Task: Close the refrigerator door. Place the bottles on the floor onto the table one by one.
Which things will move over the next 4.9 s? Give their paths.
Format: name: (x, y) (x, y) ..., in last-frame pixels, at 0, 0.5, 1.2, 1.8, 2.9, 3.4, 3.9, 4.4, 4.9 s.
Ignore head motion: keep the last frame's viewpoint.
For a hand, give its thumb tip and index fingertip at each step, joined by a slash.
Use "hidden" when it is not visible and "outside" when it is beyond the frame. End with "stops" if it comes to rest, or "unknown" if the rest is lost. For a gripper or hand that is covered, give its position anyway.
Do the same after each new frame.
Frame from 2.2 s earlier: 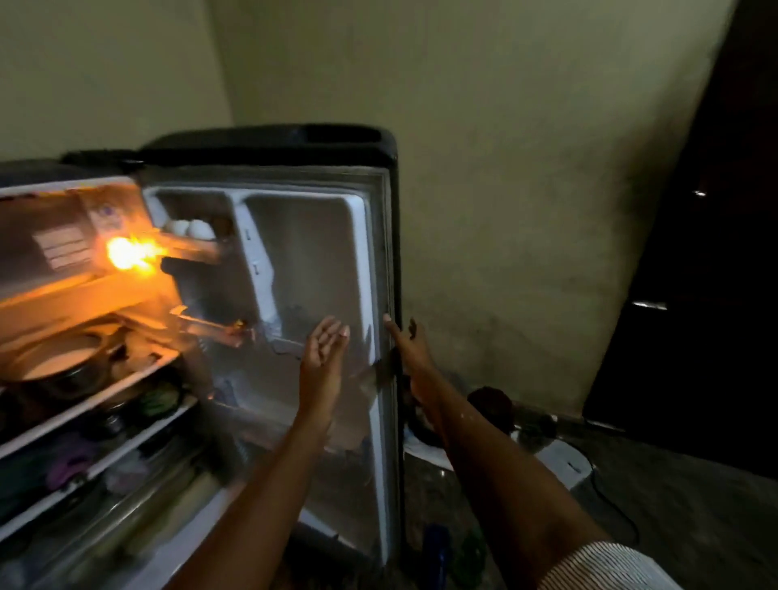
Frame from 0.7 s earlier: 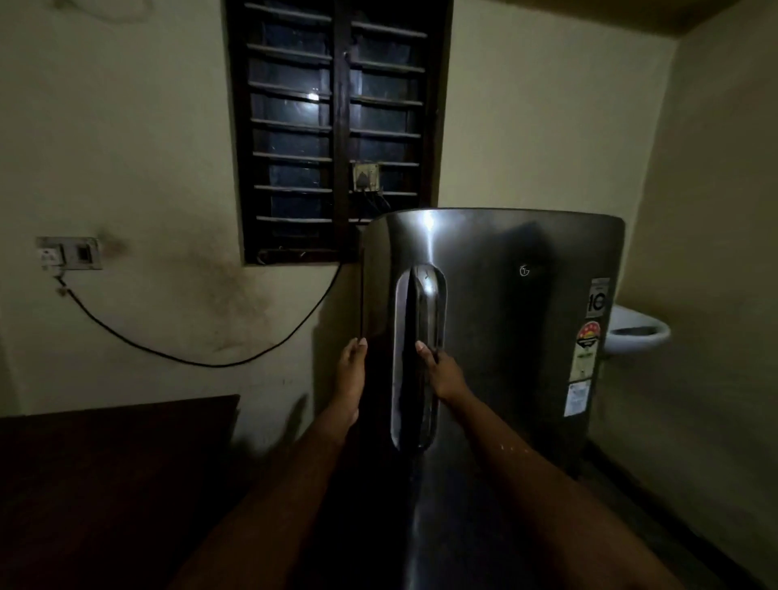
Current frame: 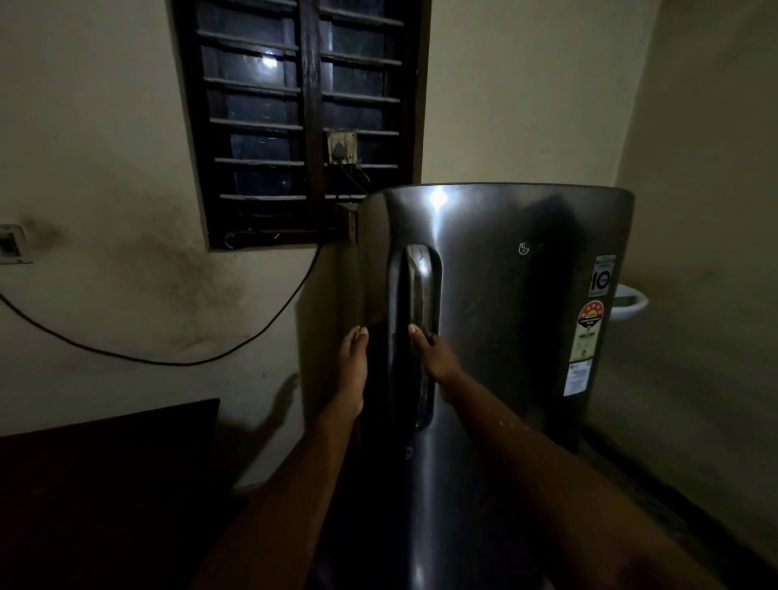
steel refrigerator door: (492, 377) (498, 423) stops
left hand: (366, 334)/(361, 329) (394, 470)/(377, 449) unknown
right hand: (406, 333)/(403, 342) (483, 452)/(454, 458) unknown

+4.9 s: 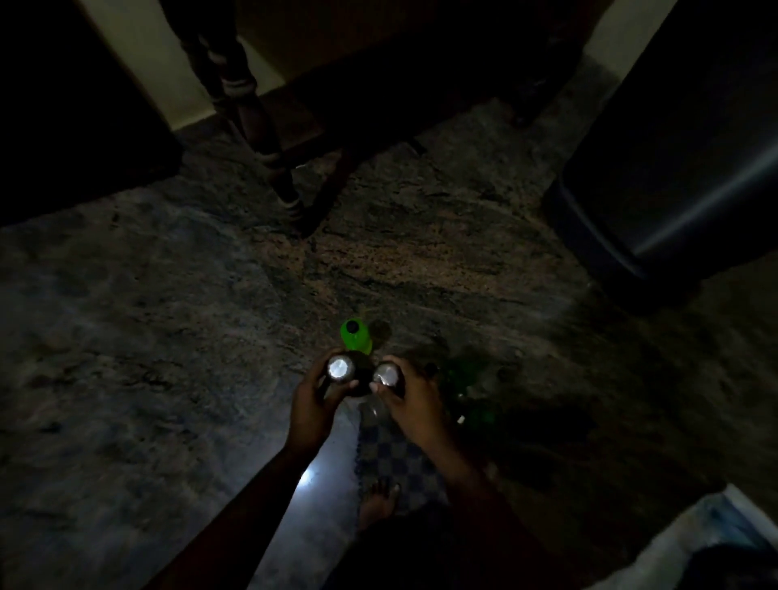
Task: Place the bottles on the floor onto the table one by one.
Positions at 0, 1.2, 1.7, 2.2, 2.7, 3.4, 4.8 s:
stainless steel bottle: (345, 372) outside outside outside outside outside outside
stainless steel bottle: (387, 382) outside outside outside outside outside outside
left hand: (354, 387)/(346, 356) outside outside outside outside outside outside
right hand: (374, 384)/(382, 359) outside outside outside outside outside outside

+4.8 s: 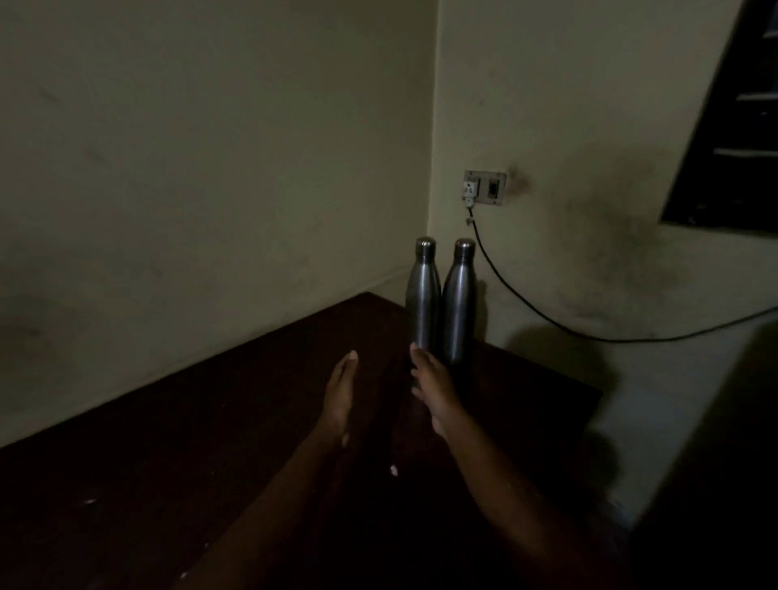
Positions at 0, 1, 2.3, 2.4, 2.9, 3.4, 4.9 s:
left hand: (356, 354)/(357, 354) outside unknown
right hand: (410, 346)/(409, 348) outside unknown

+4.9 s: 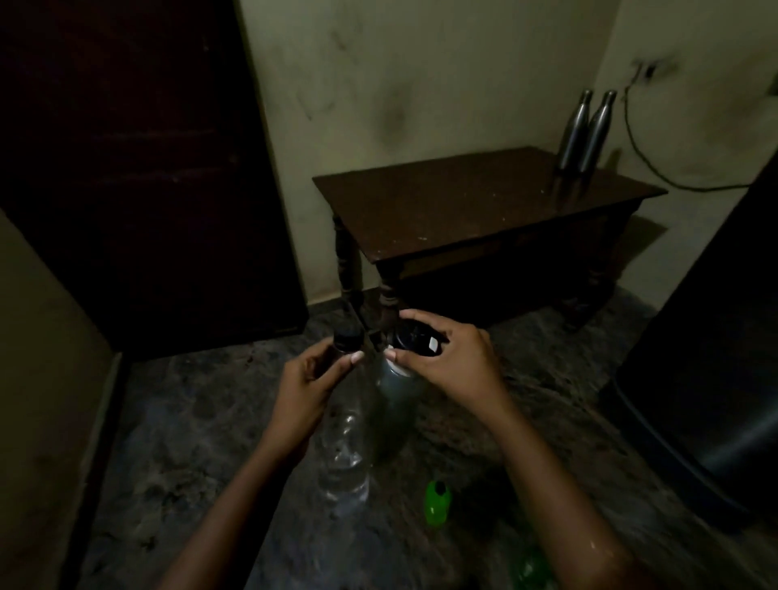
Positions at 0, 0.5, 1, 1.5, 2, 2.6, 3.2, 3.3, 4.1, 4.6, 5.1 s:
clear plastic bottle with black cap: (345, 428) (324, 249) (412, 178) (488, 143) (519, 140) (532, 139) stops
frosted bottle with white collar and black lid: (399, 395) (369, 248) (444, 178) (514, 145) (543, 135) (550, 134) stops
left hand: (357, 353)/(368, 339) (346, 205)/(352, 193) (431, 137)/(435, 122) (499, 109)/(502, 99) (528, 111)/(526, 109) (539, 116)/(535, 114) (541, 115)/(540, 116) (540, 117)/(537, 118) (490, 149)/(492, 150) (453, 164)/(456, 166) (403, 213)/(408, 219)
right hand: (383, 347)/(397, 306) (362, 200)/(377, 178) (445, 132)/(455, 118) (511, 106)/(521, 97) (546, 101)/(553, 98) (551, 106)/(558, 102) (552, 110)/(557, 107) (554, 111)/(559, 108) (517, 141)/(515, 146) (483, 161)/(481, 169) (443, 207)/(447, 217)

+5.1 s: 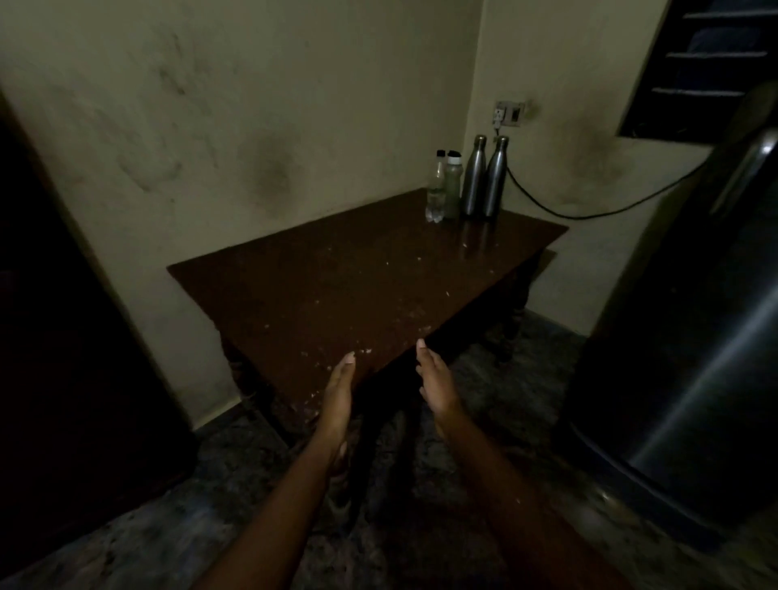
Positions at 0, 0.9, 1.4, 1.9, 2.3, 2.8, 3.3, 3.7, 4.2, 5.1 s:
left hand: (352, 355)/(354, 351) outside unknown
right hand: (419, 342)/(417, 344) outside unknown

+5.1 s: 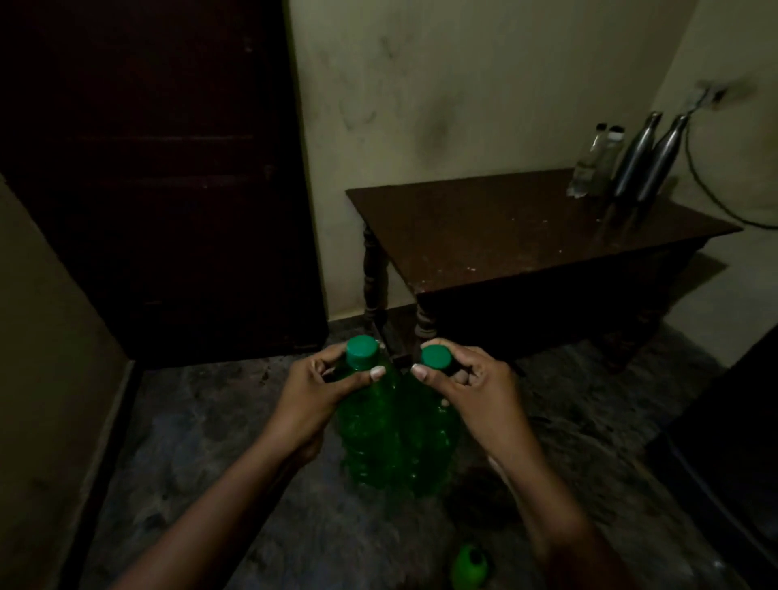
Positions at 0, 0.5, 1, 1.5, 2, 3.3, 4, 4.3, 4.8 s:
green plastic bottle with green cap: (368, 420) (471, 236) (523, 185) (555, 163) stops
green plastic bottle with green cap: (429, 423) (513, 239) (554, 190) (580, 165) stops
left hand: (387, 365)/(386, 335) (485, 193)/(487, 179) (540, 148)/(544, 138) (568, 135)/(565, 131) (573, 136)/(565, 135) (537, 161)/(538, 163) (475, 197)/(481, 201) (449, 259)/(454, 263) (435, 438)/(441, 435)
right hand: (418, 359)/(427, 332) (509, 190)/(515, 178) (558, 144)/(564, 140) (587, 131)/(590, 128) (585, 132)/(586, 133) (562, 158)/(560, 162) (511, 198)/(510, 204) (496, 260)/(497, 266) (495, 469)/(497, 461)

